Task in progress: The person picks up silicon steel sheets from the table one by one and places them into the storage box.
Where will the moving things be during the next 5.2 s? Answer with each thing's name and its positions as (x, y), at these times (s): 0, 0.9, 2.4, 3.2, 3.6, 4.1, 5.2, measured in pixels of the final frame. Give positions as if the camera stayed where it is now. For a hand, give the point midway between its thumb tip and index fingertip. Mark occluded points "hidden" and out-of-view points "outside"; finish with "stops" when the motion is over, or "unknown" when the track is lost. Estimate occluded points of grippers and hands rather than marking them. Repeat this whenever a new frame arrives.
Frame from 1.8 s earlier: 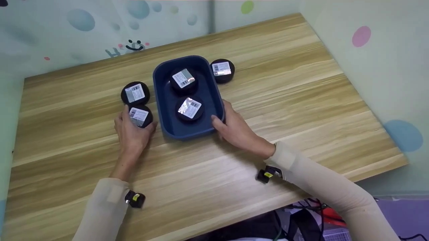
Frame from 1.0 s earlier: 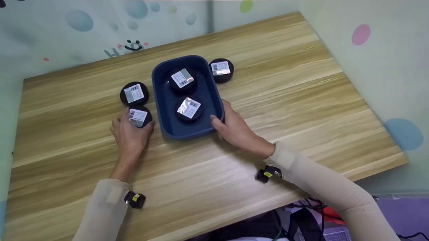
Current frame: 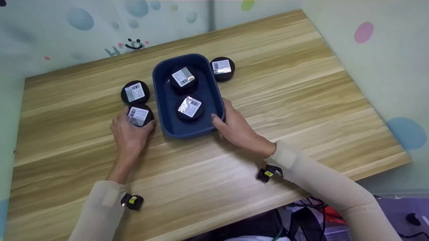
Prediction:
black round labeled disc: (140, 116) (141, 112) (169, 108) (188, 108) (189, 107) (188, 106) (189, 102)
left hand: (141, 109) (141, 106) (169, 101) (188, 102) (188, 103) (186, 101) (189, 95)

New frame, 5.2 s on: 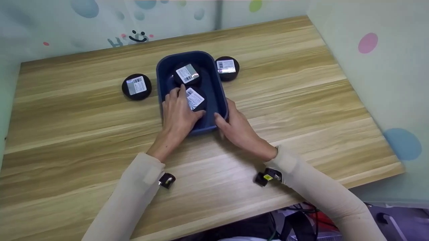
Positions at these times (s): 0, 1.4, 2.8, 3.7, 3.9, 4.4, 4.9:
left hand: (193, 93) (193, 95) (160, 88) (160, 107) (165, 107) (166, 108) (169, 108)

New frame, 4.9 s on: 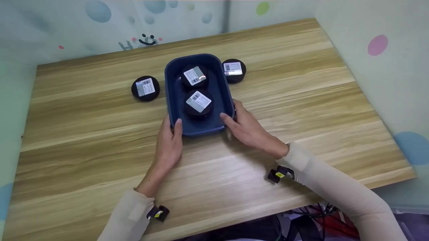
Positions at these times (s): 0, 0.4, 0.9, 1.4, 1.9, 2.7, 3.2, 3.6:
right hand: (223, 103) (225, 99) (232, 91) (233, 82) (232, 74) (229, 65) stops

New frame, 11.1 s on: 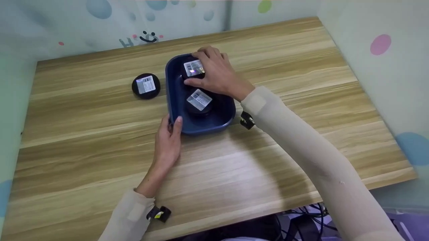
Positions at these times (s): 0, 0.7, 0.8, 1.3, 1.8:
left hand: (177, 109) (170, 109) (169, 108) (163, 104) (157, 101)
right hand: (188, 63) (191, 67) (191, 68) (195, 70) (201, 79)

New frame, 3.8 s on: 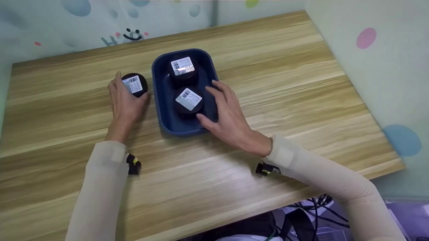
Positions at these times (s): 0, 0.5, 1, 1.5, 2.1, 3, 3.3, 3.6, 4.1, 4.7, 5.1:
black round labeled disc: (133, 85) (134, 85) (133, 85) (133, 85) (133, 86) (141, 83) (139, 86) (134, 86) (131, 82) (146, 80) (166, 89)
left hand: (131, 77) (129, 78) (130, 80) (130, 80) (129, 81) (140, 79) (137, 82) (133, 83) (130, 79) (146, 77) (165, 86)
right hand: (202, 96) (214, 92) (218, 95) stops

